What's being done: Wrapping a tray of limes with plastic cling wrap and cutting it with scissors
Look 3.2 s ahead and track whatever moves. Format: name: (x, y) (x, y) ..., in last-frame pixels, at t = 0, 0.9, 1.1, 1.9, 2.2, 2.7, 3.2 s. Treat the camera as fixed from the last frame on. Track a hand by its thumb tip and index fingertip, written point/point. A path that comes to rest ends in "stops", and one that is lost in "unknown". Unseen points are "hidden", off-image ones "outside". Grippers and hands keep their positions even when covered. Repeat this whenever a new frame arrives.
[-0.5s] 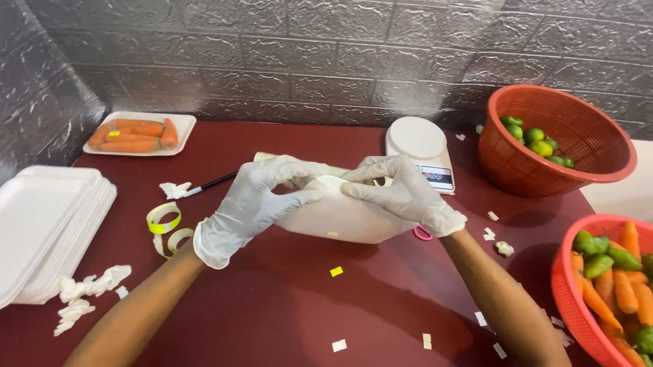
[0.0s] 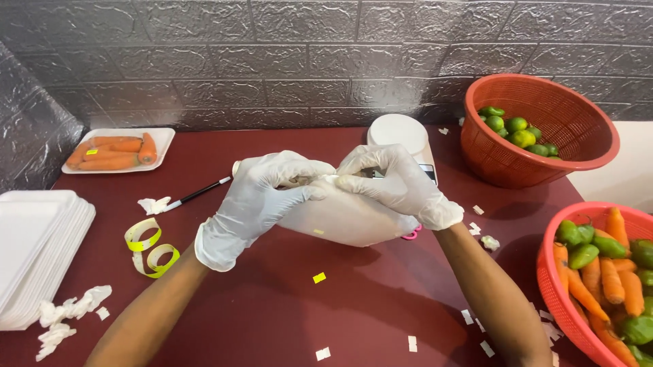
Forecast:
white foam tray wrapped in cling film: (345, 212) (353, 208) (359, 210) (347, 212) (352, 215) (341, 204) (339, 199)
left hand: (327, 189)/(322, 178) (328, 186)/(329, 185) (332, 209)/(335, 186) (330, 209)/(314, 173) (340, 192)/(331, 187) (326, 190)/(317, 180) (324, 177)/(323, 174)
right hand: (336, 191)/(337, 184) (334, 171)/(337, 174) (338, 170)/(343, 174) (337, 195)/(347, 189) (338, 197)/(347, 187) (344, 182)/(355, 173) (341, 172)/(344, 171)

